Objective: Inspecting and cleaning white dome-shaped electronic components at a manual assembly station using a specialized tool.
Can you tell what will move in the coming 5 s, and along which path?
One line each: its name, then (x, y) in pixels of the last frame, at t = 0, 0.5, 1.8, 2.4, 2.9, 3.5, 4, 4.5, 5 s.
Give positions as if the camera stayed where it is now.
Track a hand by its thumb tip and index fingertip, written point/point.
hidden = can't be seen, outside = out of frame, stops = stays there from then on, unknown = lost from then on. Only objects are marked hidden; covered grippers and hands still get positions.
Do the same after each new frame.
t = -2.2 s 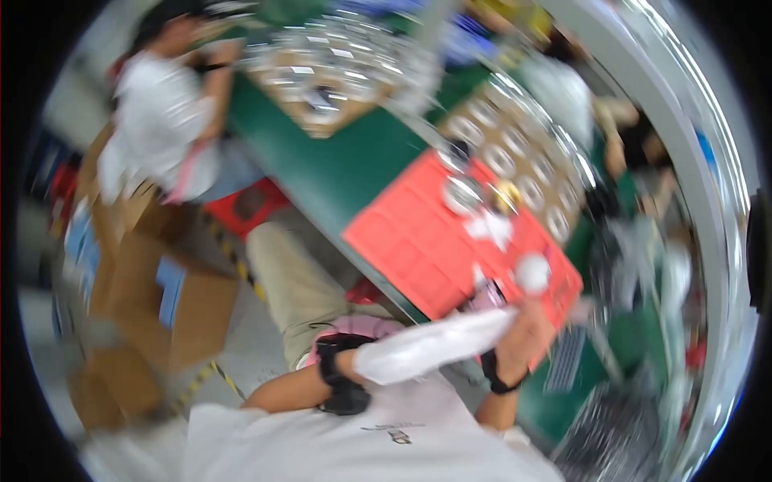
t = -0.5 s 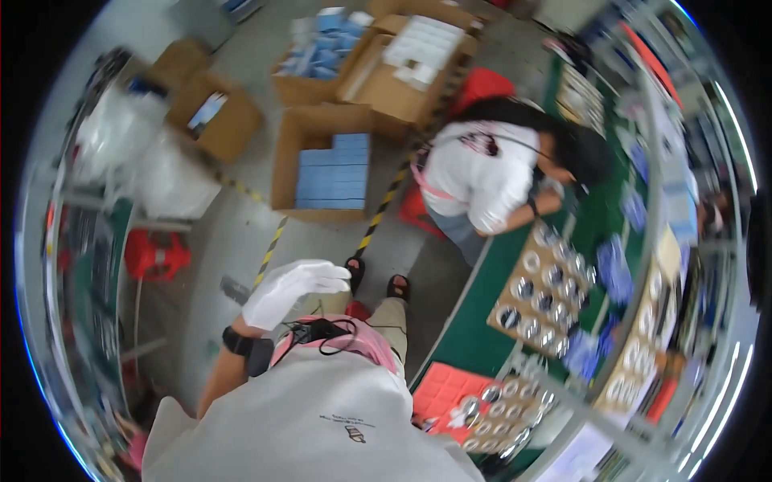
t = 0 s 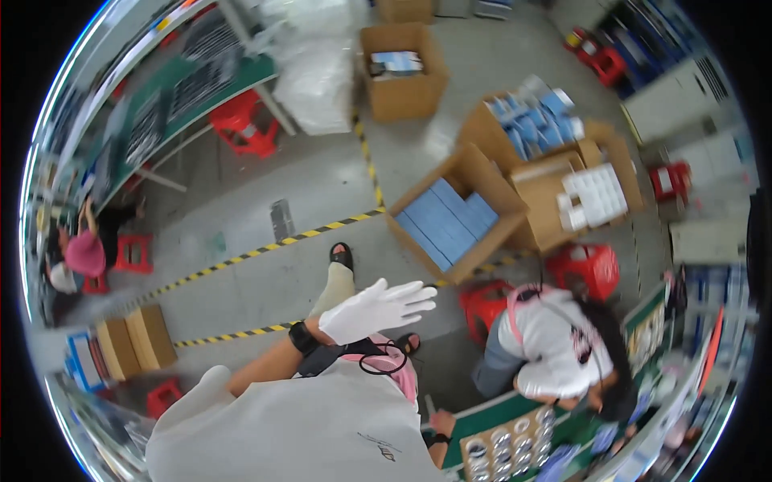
white work glove: (374, 310) (304, 150) outside (594, 15) (655, 63) (693, 127) (711, 186) (694, 222) hidden
left hand: (386, 282)/(425, 286) (315, 133)/(345, 128) outside/(549, 1) (583, 12)/(585, 18) (649, 47)/(648, 57) (694, 115)/(691, 125) (710, 185)/(709, 189) (694, 223)/(692, 223) (698, 275)/(696, 274)
right hand: (434, 418)/(436, 418) (349, 119)/(344, 129) outside (609, 20)/(609, 23) (662, 73)/(660, 74) (696, 134)/(694, 135) (713, 185)/(712, 186) (715, 260)/(714, 259) (675, 286)/(675, 283)

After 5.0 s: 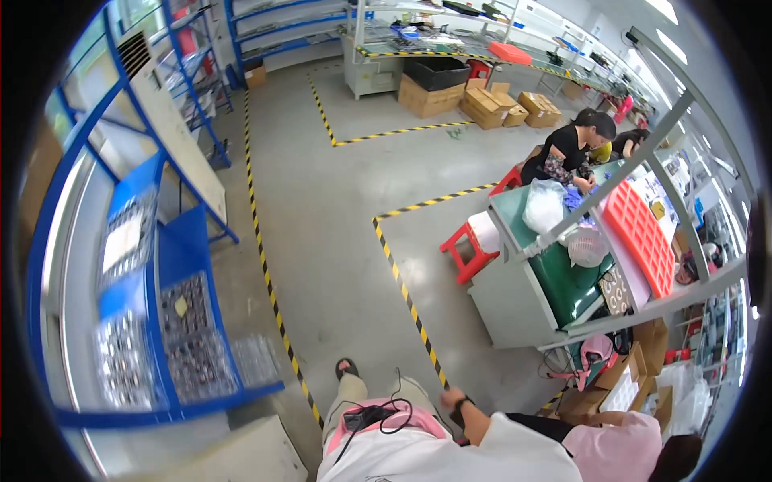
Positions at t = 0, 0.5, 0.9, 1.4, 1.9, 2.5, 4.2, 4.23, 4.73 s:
taped cardboard box with loose end flaps: (485, 106) (485, 106) (485, 106) (485, 106) (485, 106) (467, 102) (465, 108) (464, 109) (459, 112)
left hand: (330, 448)/(327, 447) (307, 285)/(305, 287) (330, 187)/(328, 192) (370, 110)/(368, 116) (406, 83)/(403, 88) (443, 76)/(437, 79) (505, 93)/(495, 96) stops
right hand: (442, 396)/(444, 401) (426, 344)/(429, 346) (446, 150)/(442, 154) (432, 193)/(432, 197) (467, 124)/(465, 126) (475, 112)/(477, 114) (490, 109)/(487, 109) (490, 109)/(487, 109) (528, 120)/(529, 122)

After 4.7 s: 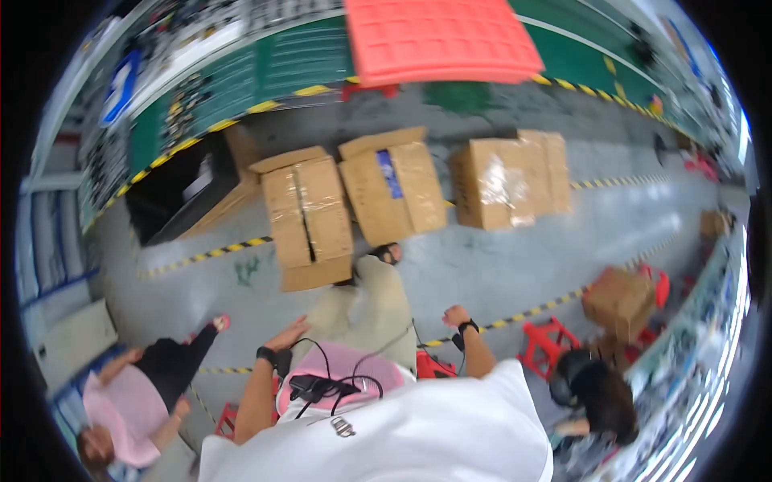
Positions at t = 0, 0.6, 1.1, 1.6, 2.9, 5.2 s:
taped cardboard box marked PUMP: (492, 183) (492, 183) (492, 183) (506, 192) (507, 194) (496, 198)
left hand: (314, 324)/(311, 317) (342, 332)/(343, 332) (486, 327)/(458, 339) (508, 335)/(487, 352) (515, 332)/(497, 350) (541, 306)/(535, 327)
right hand: (446, 322)/(449, 324) (496, 274)/(493, 278) (520, 232)/(517, 227) (515, 227)/(514, 226) (546, 219)/(538, 216) (509, 186)/(510, 193)

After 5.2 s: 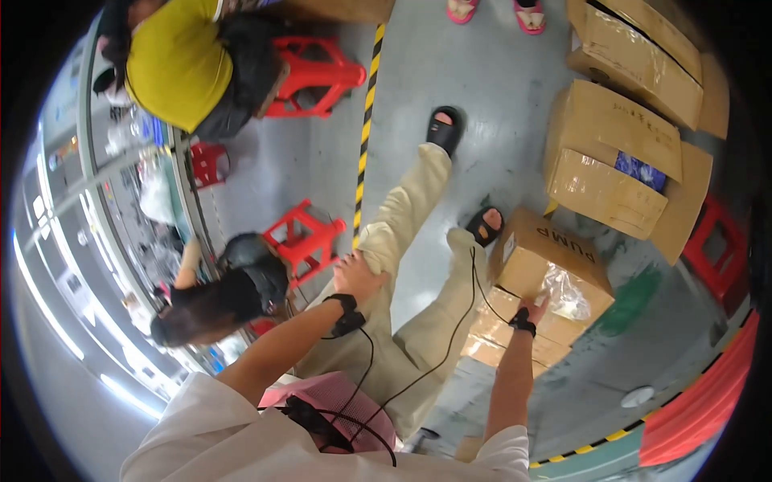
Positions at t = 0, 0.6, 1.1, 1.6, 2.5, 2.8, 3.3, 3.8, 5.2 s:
taped cardboard box marked PUMP: (552, 275) (580, 271) stops
left hand: (388, 277)/(356, 255) (390, 342)/(372, 345) (408, 357)/(401, 336) (405, 406)/(408, 400) (389, 435)/(396, 433) (398, 442)/(404, 441) outside (259, 474)/(258, 472) (263, 468)/(264, 467)
right hand: (550, 296)/(541, 291) (577, 279)/(570, 279) (560, 303)/(556, 294) (425, 362)/(433, 352) (321, 359)/(323, 356) (283, 373)/(279, 363) (291, 373)/(288, 364) (300, 379)/(301, 372) (324, 394)/(326, 389)

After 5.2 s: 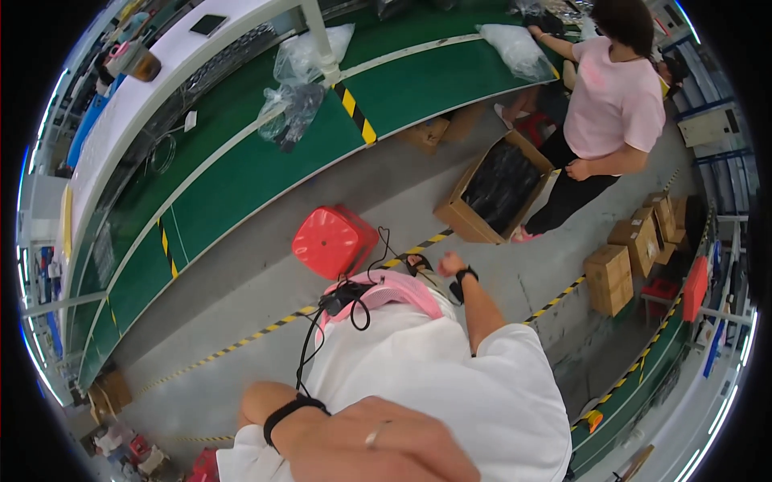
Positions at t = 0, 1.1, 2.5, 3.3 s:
open cardboard box with handwriting and a torn flap: (440, 129) (440, 129) hidden (416, 125)
left hand: outside (422, 139)/(424, 122) (345, 127)/(336, 112) (341, 116)/(332, 108)
right hand: (439, 260)/(441, 253) (462, 306)/(462, 311) (410, 177)/(409, 180) (414, 145)/(423, 141)

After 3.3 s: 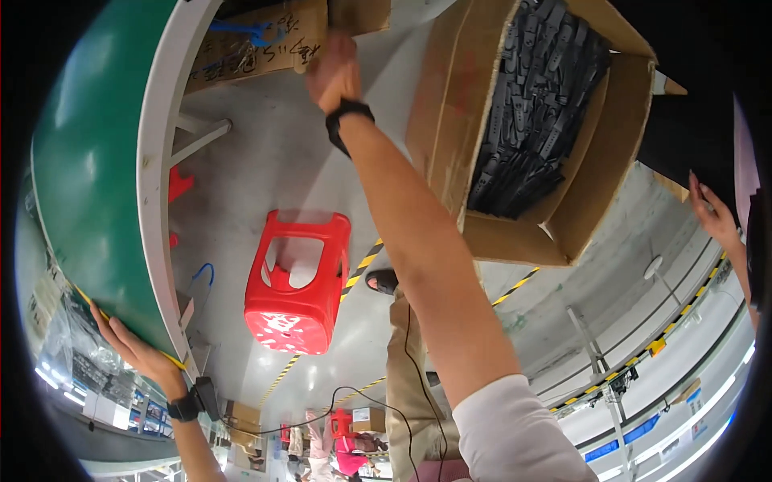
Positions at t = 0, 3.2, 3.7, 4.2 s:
open cardboard box with handwriting and a torn flap: (268, 42) (315, 234) (297, 241) (316, 211)
right hand: (314, 62)/(329, 39) (367, 286)/(367, 288) (344, 142)/(342, 135) (356, 76)/(357, 54)

